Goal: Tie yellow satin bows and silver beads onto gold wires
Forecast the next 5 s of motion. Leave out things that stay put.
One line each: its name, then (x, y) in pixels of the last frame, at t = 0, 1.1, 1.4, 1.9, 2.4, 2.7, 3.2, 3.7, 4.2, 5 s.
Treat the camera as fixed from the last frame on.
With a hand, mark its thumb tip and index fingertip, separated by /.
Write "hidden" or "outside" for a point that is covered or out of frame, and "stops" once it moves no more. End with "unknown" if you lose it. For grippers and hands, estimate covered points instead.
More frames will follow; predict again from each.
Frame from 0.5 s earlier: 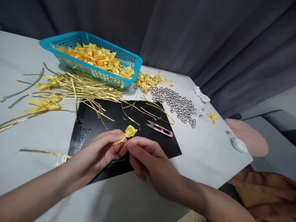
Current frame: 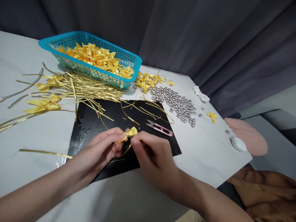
yellow satin bow: (131, 132) (129, 132) (125, 128) (127, 130) (127, 129) (127, 128) (129, 130) (131, 135) stops
left hand: (129, 135)/(117, 146) (121, 135)/(116, 138) (120, 134)/(110, 138) (124, 134)/(113, 141) (126, 134)/(114, 142) (126, 132)/(116, 140) (128, 134)/(118, 143) (129, 136)/(119, 145) (129, 136)/(119, 143) (131, 135)/(118, 148)
right hand: (132, 141)/(128, 157) (133, 145)/(130, 148) (143, 146)/(130, 142) (139, 149)/(129, 154) (126, 144)/(123, 143) (134, 137)/(134, 139) (129, 142)/(131, 146) (134, 143)/(133, 147) (144, 129)/(145, 144) (145, 132)/(141, 147)

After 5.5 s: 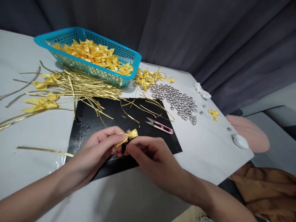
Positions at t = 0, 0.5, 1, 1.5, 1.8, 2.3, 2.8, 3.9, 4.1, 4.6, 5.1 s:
yellow satin bow: (132, 134) (131, 133) (132, 134) (130, 133) (134, 136) (132, 130) (132, 134) (129, 131) (130, 133) (132, 139) (135, 141)
curved gold wire: (128, 150) (129, 148) (128, 150) (130, 146) (131, 151) (128, 153) (126, 151) (124, 150) (126, 152) (126, 158) (130, 161)
left hand: (132, 135)/(123, 147) (129, 138)/(125, 136) (126, 138)/(126, 135) (126, 139)/(123, 135) (133, 139)/(127, 144) (132, 132)/(124, 141) (133, 136)/(126, 140) (126, 134)/(114, 145) (127, 135)/(114, 147) (128, 140)/(124, 145) (131, 141)/(123, 157)
right hand: (125, 148)/(120, 162) (134, 140)/(129, 150) (136, 141)/(134, 152) (143, 132)/(141, 144) (154, 120)/(146, 131) (142, 134)/(137, 147) (131, 144)/(132, 160) (137, 134)/(136, 150) (144, 130)/(143, 145) (129, 145)/(139, 160) (142, 130)/(151, 149)

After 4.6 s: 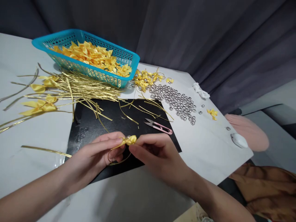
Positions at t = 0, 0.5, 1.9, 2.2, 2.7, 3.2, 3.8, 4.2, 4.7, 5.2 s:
yellow satin bow: (130, 140) (134, 142) (129, 140) (129, 137) (154, 122) (143, 131) (129, 145) (128, 145) stops
curved gold wire: (125, 160) (129, 163) (123, 156) (125, 155) (137, 159) (129, 148) (146, 158) stops
left hand: (127, 141)/(123, 147) (130, 143)/(122, 158) (129, 137)/(119, 152) (128, 136)/(120, 147) (133, 141)/(130, 142) (133, 140)/(127, 138) (137, 139)/(134, 135) (132, 138)/(128, 131) (131, 141)/(131, 130) (128, 140)/(131, 131)
right hand: (127, 147)/(138, 161) (140, 132)/(149, 151) (132, 151)/(143, 162) (138, 139)/(144, 155) (165, 107)/(161, 121) (149, 114)/(149, 126) (141, 120)/(137, 130) (147, 118)/(141, 127) (148, 119)/(140, 127) (145, 120)/(139, 128)

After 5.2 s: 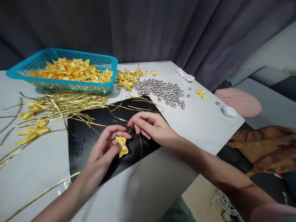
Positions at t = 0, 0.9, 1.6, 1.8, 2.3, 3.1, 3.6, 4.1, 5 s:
pink thread snips: hidden (149, 119) (156, 127) (150, 137) (139, 146) (139, 147) (138, 147) (138, 148) (138, 153)
left hand: (122, 140)/(124, 131) (126, 143)/(128, 131) (130, 148)/(130, 130) (131, 150)/(130, 131) (132, 150)/(131, 132) (130, 153)/(132, 133) (131, 154)/(133, 135) stops
right hand: (132, 118)/(129, 127) (152, 122)/(151, 121) (152, 128)/(154, 128) (146, 141)/(152, 146) (136, 148)/(143, 154) (140, 155)/(145, 155) (139, 153)/(143, 155) (139, 153)/(145, 155) (137, 156)/(143, 160)

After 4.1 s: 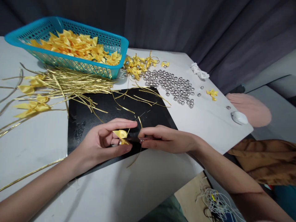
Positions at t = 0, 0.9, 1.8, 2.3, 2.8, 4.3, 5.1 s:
yellow satin bow: (121, 136) (119, 137) (122, 138) (126, 140) (132, 132) (133, 137) (138, 143)
pink thread snips: (140, 140) (139, 145) (147, 117) (153, 119) stops
left hand: (132, 145)/(136, 126) (134, 146)/(136, 127) (134, 146)/(135, 120) (136, 147)/(137, 125) (133, 134)/(135, 126) (134, 133)/(131, 135) (137, 138)/(134, 142)
right hand: (141, 145)/(146, 148) (138, 148)/(144, 153) (138, 131)/(143, 129) (126, 143)/(133, 141) (128, 137)/(133, 133) (133, 143)/(135, 136) (131, 128)/(130, 132)

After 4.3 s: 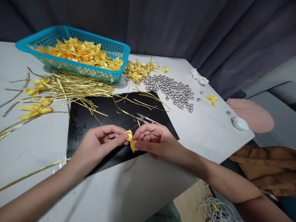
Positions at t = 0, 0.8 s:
yellow satin bow: (131, 141) (136, 147)
left hand: (132, 136)/(129, 139) (135, 141)/(132, 145)
right hand: (131, 147)/(134, 140) (130, 131)/(129, 135)

